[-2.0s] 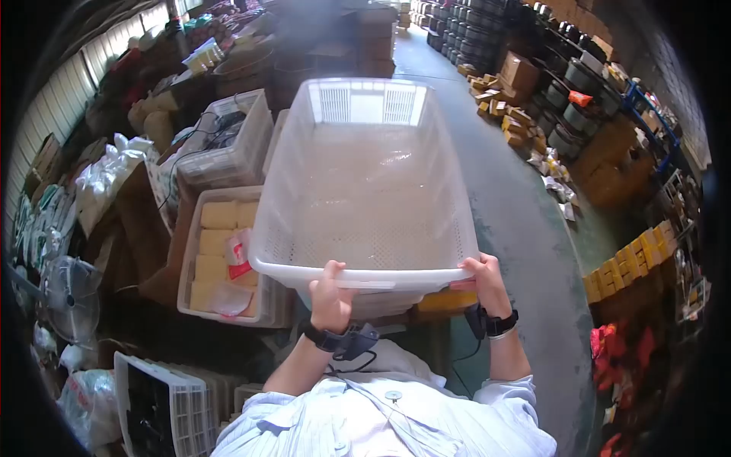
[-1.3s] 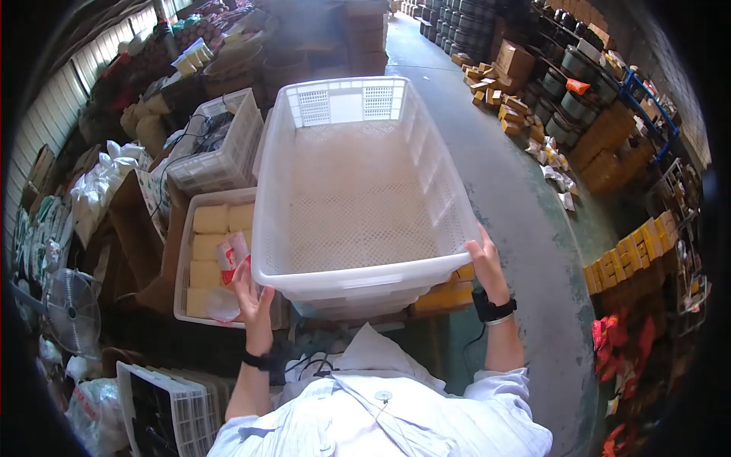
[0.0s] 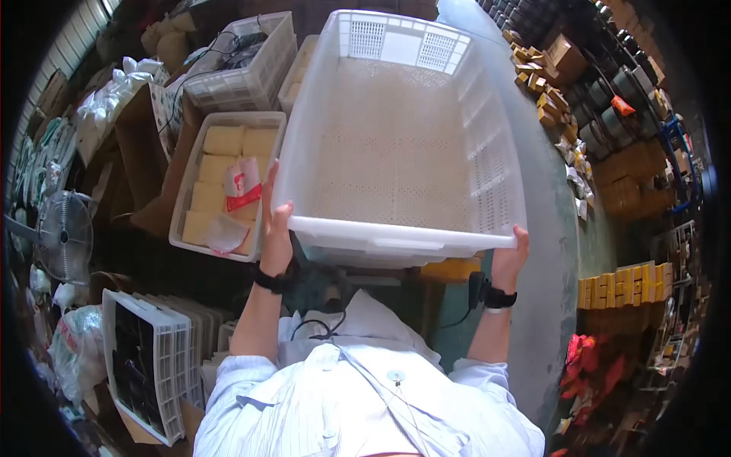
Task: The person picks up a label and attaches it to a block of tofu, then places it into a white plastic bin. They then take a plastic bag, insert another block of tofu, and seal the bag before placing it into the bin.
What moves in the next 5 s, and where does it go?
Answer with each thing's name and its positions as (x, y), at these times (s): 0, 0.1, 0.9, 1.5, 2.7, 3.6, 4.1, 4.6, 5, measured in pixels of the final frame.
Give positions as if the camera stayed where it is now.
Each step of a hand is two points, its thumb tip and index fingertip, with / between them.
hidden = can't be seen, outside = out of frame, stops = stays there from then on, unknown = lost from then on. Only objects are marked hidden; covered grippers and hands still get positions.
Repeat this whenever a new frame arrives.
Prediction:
large white perforated plastic bin: (397, 143) (400, 145) (393, 157) (394, 151) stops
blue label backing strip: hidden hidden (299, 237) (300, 235) (305, 234) (304, 232) (290, 237) (273, 242) (266, 247)
left hand: (286, 206)/(279, 170) (287, 207)/(278, 174) (310, 250)/(306, 249) (310, 248)/(300, 237) (313, 247)/(310, 250) (311, 244)/(308, 251) (293, 241)/(293, 249) (271, 239)/(268, 229) (235, 239)/(231, 213)
right hand: (519, 228)/(511, 216) (519, 229)/(513, 216) (382, 281)/(380, 276) (319, 241)/(316, 221) (322, 240)/(308, 240) (312, 242)/(304, 242) (307, 240)/(296, 245) (312, 284)/(306, 276) (282, 263)/(287, 262)

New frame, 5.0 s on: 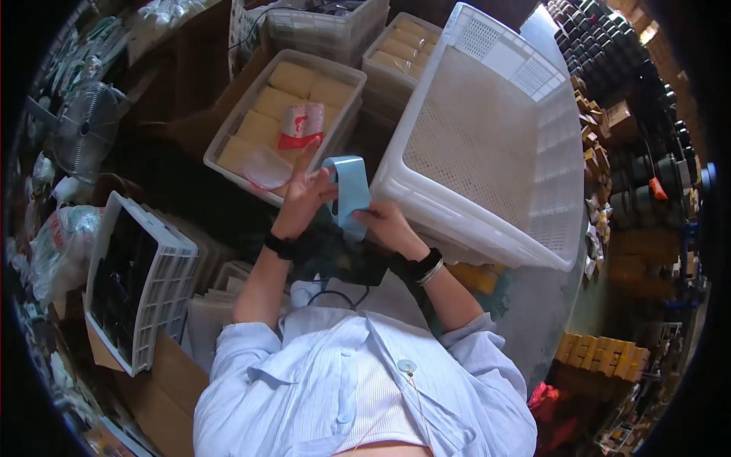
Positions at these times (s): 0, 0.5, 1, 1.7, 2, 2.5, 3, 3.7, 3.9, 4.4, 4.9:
blue label backing strip: (349, 192) (355, 199) (371, 189) (371, 191) (369, 190) (369, 189) (375, 202) (371, 181) stops
white printed label: hidden hidden hidden hidden hidden hidden (392, 242) (369, 262) (363, 262) (330, 220) (296, 175)
left hand: (330, 172)/(326, 143) (358, 208)/(358, 174) (376, 212)/(381, 169) (376, 209)/(362, 172) (370, 203)/(360, 189) (370, 205)/(359, 190) (372, 205)/(358, 191) (361, 263)/(359, 259) (354, 265)/(353, 260) (302, 219)/(307, 212) (273, 179)/(258, 174)
right hand: (355, 215)/(356, 216) (405, 186)/(424, 173) (430, 173)/(434, 173) (425, 205)/(430, 196) (389, 222)/(386, 212) (383, 220)/(385, 215) (396, 258)/(400, 257) (403, 254)/(402, 246) (380, 255)/(380, 247) (342, 218)/(344, 212) (303, 177)/(307, 174)

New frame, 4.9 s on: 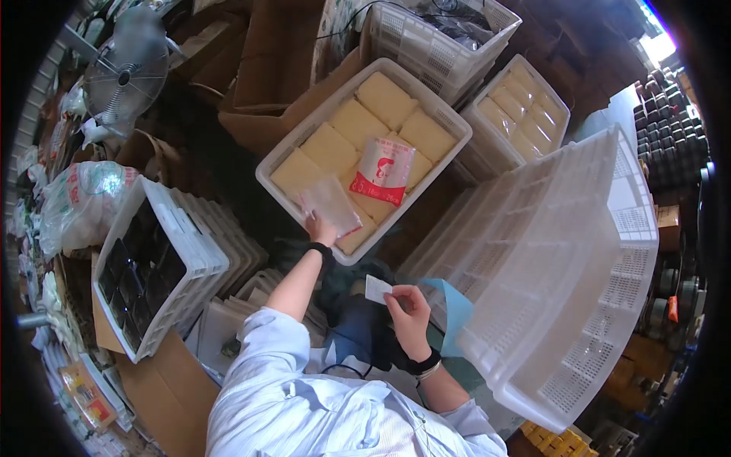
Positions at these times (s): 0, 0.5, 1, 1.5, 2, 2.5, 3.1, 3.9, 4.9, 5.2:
white printed label: (378, 290) (381, 249) (378, 246) (371, 254) (369, 258) (373, 255) (358, 291) (440, 409) (544, 424) (546, 431)
yellow packaged tofu block: (296, 175) (296, 175) (296, 175) (298, 174) (297, 176) (300, 174) (303, 207) (440, 430) (549, 424) (554, 429)
clear and red pack of zip bags: (328, 206) (336, 184) (331, 188) stops
left hand: (334, 224)/(318, 209) (358, 195)/(352, 178) (311, 181)/(307, 163) (312, 167)/(305, 152) (314, 166)/(308, 152) (314, 170)/(306, 168) (298, 196)/(297, 178) (454, 455)/(466, 406) (539, 438)/(563, 395) (532, 436)/(567, 416)
right hand: (387, 297)/(392, 293) (389, 253)/(394, 252) (385, 247)/(390, 248) (378, 255)/(383, 254) (377, 258)/(381, 258) (382, 255)/(386, 254) (370, 301)/(376, 294) (457, 420)/(475, 415) (539, 447)/(583, 412) (568, 442)/(585, 412)

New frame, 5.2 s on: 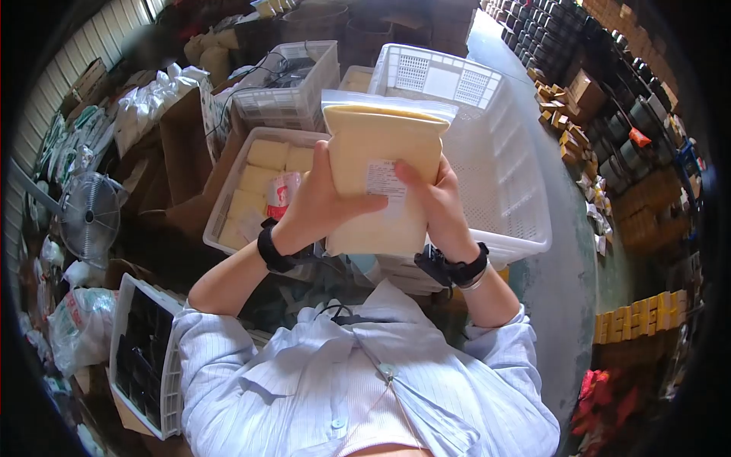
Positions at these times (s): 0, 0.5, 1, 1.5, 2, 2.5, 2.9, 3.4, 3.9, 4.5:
blue label backing strip: (360, 267) (360, 267) (360, 267) (351, 246) (357, 254) (349, 243) (348, 237) stops
white printed label: (386, 186) (407, 143) (421, 166) (424, 178) stops
yellow packaged tofu block: (383, 175) (409, 152) (422, 177) (417, 189) stops
clear and red pack of zip bags: (254, 228) (254, 228) (254, 228) (254, 228) (254, 228) (254, 228) (254, 228) (258, 231) (246, 212) (244, 253)
left hand: (377, 198)/(349, 147) (390, 166)/(382, 143) (311, 207)/(314, 203) (363, 261)/(356, 270) (369, 265)/(376, 266) (336, 259)/(342, 259) (259, 244)/(259, 246) (263, 236)/(255, 237) (248, 235)/(244, 231) (222, 273)/(226, 265)
right hand: (401, 165)/(405, 147) (440, 134)/(428, 128) (428, 159)/(426, 158) (465, 136)/(451, 131) (398, 284)/(394, 273) (376, 276)/(371, 264) (328, 264)/(318, 255) (304, 256)/(300, 251) (291, 251)/(285, 246) (279, 228)/(269, 221)

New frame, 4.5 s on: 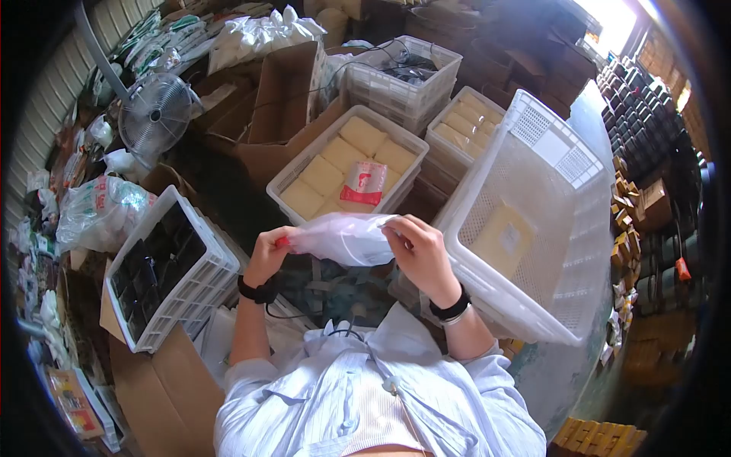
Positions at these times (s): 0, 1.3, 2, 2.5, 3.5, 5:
clear and red pack of zip bags: (337, 239) (342, 192) (324, 213) stops
clear zip bag with red seal line: (360, 240) (361, 171) (461, 134) (443, 88) (465, 170) (432, 131)
left hand: (293, 242)/(302, 236) (346, 228)/(342, 224) (363, 181)/(344, 158) (418, 103)/(416, 101) (453, 141)/(452, 150) (398, 94)/(396, 91)
right hand: (391, 234)/(385, 223) (377, 105)/(367, 105) (469, 46)/(470, 46) (489, 93)/(467, 121) (471, 148)/(470, 162) (506, 225)/(515, 213)

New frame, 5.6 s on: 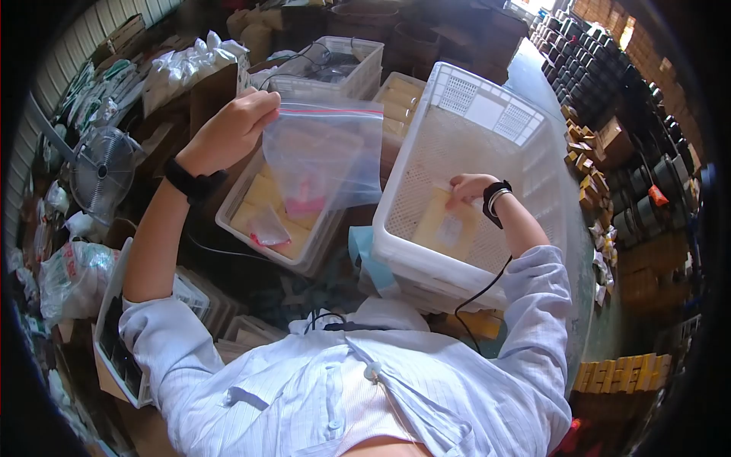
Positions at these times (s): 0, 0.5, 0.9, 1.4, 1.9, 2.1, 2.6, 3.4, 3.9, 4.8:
white printed label: (450, 228) (534, 82) (485, 116) (429, 126) (374, 113) (336, 67) hidden hidden hidden hidden
yellow packaged tofu block: (447, 226) (535, 82) (486, 109) (411, 126) (350, 172) (331, 106) (493, 167) (442, 221) (441, 230) (446, 228)
clear zip bag with red seal line: (326, 154) (384, 125) (383, 133) (343, 160) (347, 169) (358, 161) (480, 166) (449, 215) (451, 226) (456, 224)
left hand: (275, 113)/(272, 112) (346, 81)/(338, 78) (372, 77)/(368, 74) (395, 80)/(389, 22) (358, 118)/(323, 24) (318, 74)/(258, 23) (462, 54)/(414, 20) (417, 182)/(412, 174) (417, 194)/(418, 187) (443, 199)/(443, 194)
right hand: (448, 205)/(450, 198) (577, 99)/(574, 90) (545, 99)/(543, 85) (502, 75)/(495, 59) (475, 32)/outside (480, 113)/(463, 86) (513, 123)/(512, 112) (496, 200)/(491, 203) (496, 220)/(493, 219) (492, 212)/(490, 208)

